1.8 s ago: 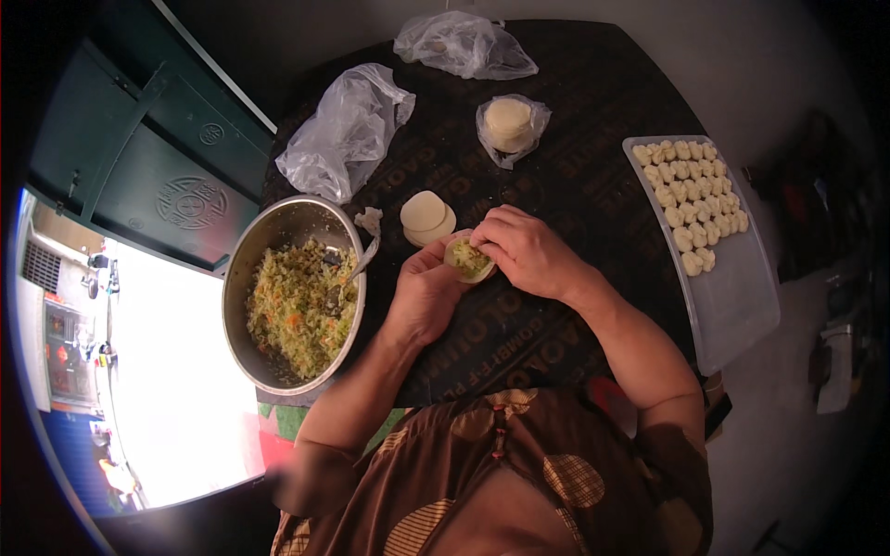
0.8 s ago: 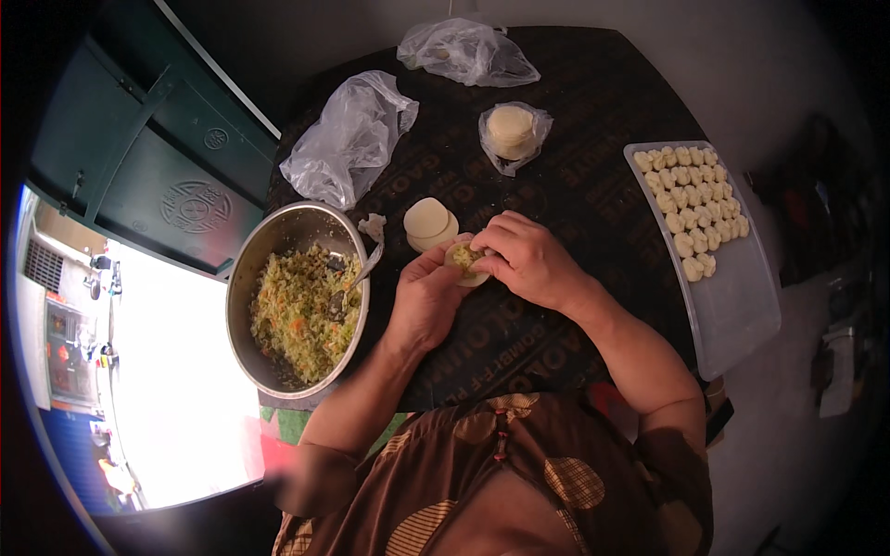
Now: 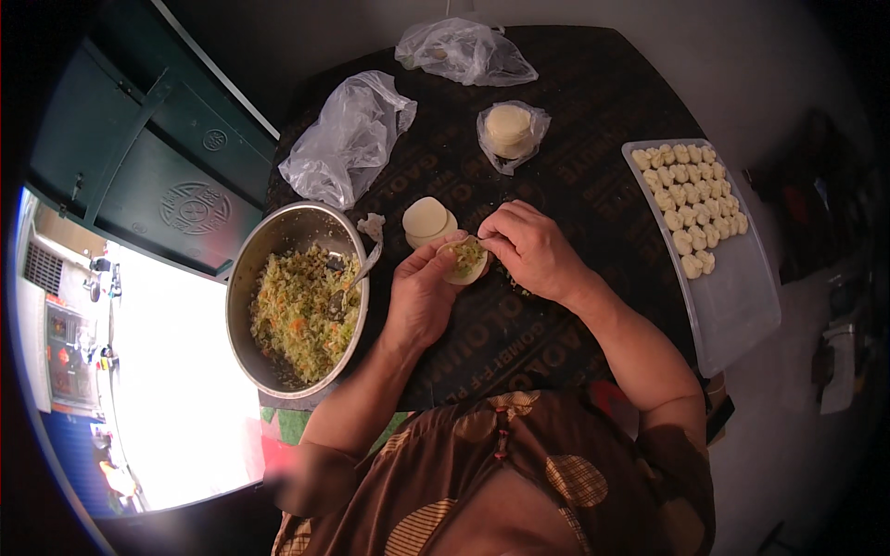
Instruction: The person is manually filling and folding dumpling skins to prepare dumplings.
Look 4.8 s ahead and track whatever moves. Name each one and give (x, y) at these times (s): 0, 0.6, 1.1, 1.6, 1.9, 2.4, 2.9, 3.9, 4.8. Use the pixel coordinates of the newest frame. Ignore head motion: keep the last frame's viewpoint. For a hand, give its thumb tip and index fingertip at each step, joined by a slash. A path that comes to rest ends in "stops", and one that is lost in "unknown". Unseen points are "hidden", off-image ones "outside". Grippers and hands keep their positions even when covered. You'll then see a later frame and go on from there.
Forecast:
right hand: (490, 237)/(489, 232) (485, 252)/(488, 249) (490, 250)/(491, 247) (482, 252)/(485, 250) (480, 253)/(479, 244) (470, 266)/(474, 253) (470, 263)/(468, 257) (478, 258)/(479, 253) (478, 255)/(476, 252)

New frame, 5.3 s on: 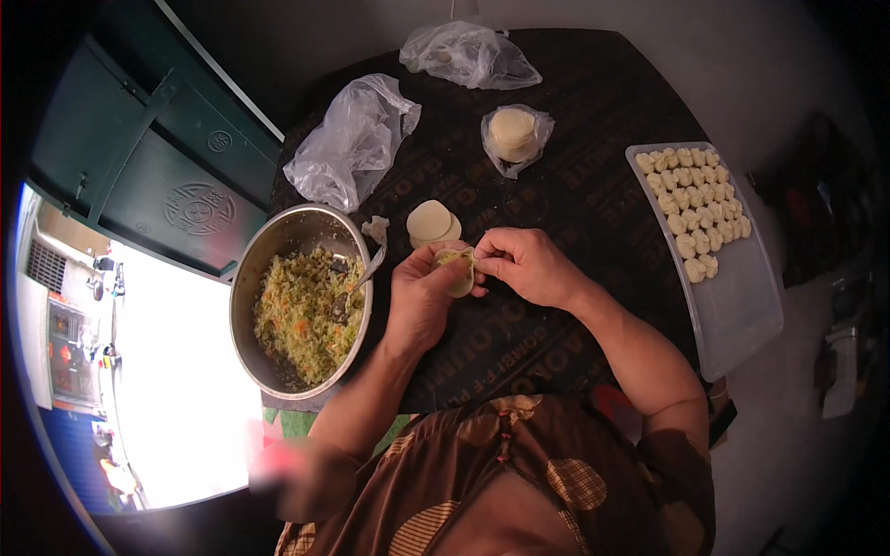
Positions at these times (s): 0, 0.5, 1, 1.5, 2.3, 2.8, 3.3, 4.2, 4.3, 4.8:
round dumpling wrapper with vegetable filling: (456, 268) (463, 270) (468, 265) (471, 264) (472, 263) (472, 262) (472, 265) stops
left hand: (462, 259)/(468, 250) (462, 261)/(467, 252) (429, 249)/(465, 242) (457, 272)/(473, 241) (460, 271)/(474, 244) (464, 269)/(476, 241) (463, 268)/(474, 241) (463, 272)/(479, 243) stops
right hand: (477, 260)/(484, 261) (484, 261)/(490, 261) (490, 259)/(488, 246) (487, 266)/(483, 250) (481, 269)/(483, 254) (486, 265)/(481, 250) (487, 258)/(482, 248) (487, 257)/(482, 244) (487, 254)/(483, 242) (481, 263)/(476, 250)

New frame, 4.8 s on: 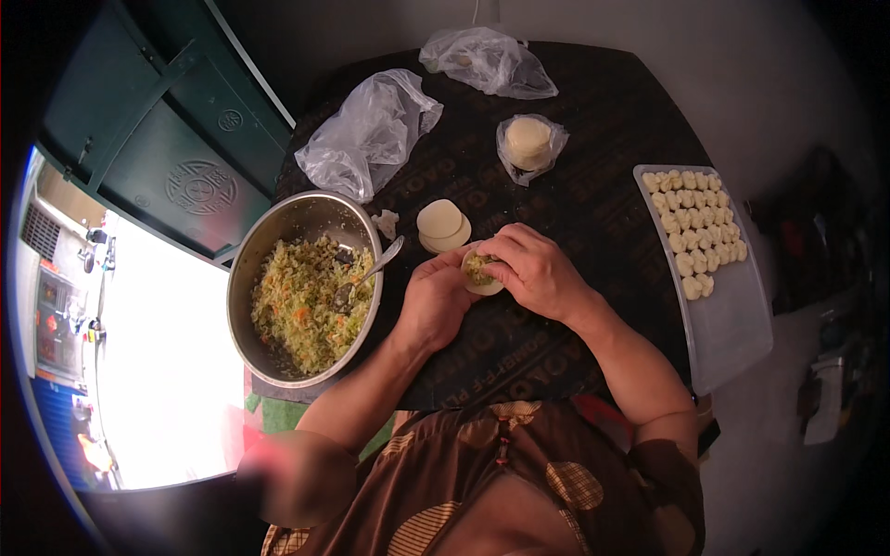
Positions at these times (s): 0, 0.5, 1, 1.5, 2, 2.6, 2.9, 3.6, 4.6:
left hand: (468, 275)/(490, 249) (471, 273)/(488, 249) (469, 269)/(491, 250) (454, 264)/(484, 244) (463, 259)/(484, 248) (463, 257)/(482, 246) unknown
right hand: (489, 265)/(486, 251) (484, 276)/(480, 256) (484, 277)/(482, 262) (486, 279)/(481, 253) (490, 265)/(489, 249) (497, 261)/(504, 259) (495, 265)/(500, 262) (505, 249)/(505, 248) (496, 252)/(488, 252)

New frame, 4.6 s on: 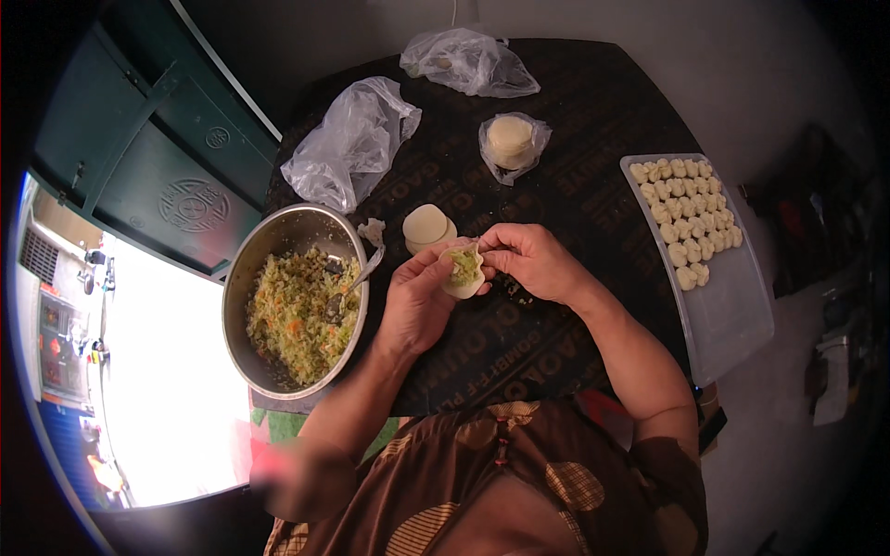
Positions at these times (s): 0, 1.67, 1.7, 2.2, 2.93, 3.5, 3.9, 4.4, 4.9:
left hand: (445, 258)/(468, 245) (455, 262)/(462, 255) (457, 263)/(462, 256) (465, 276)/(466, 254) (461, 271)/(464, 260) (449, 261)/(461, 253) (455, 265)/(465, 260) (460, 271)/(462, 258) (462, 269)/(465, 253)
right hand: (483, 253)/(476, 254) (476, 263)/(486, 257) (476, 263)/(486, 257) (477, 260)/(486, 256) (474, 269)/(485, 261) (476, 261)/(489, 259) (477, 268)/(483, 263) (476, 272)/(483, 263) (481, 257)/(489, 254)

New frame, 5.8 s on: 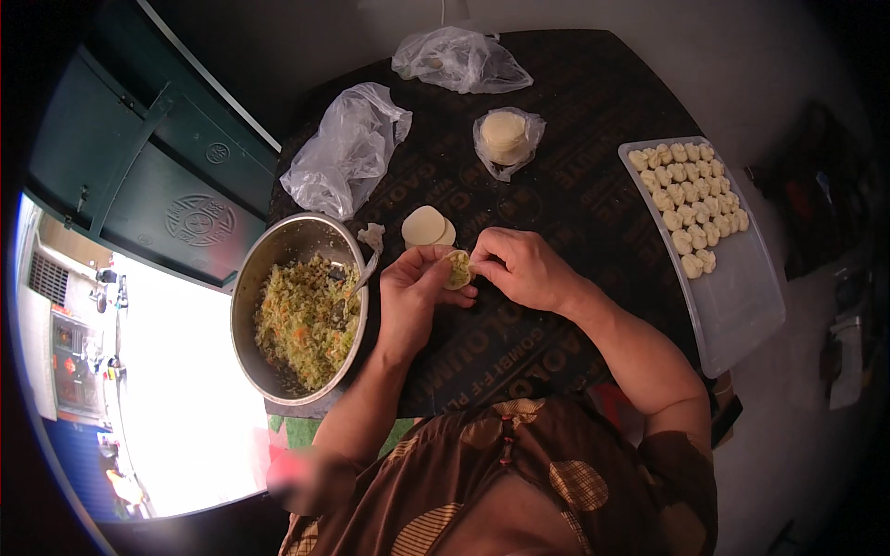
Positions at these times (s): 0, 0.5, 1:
left hand: (444, 257)/(454, 256) (455, 262)/(457, 256) (461, 271)/(464, 266)

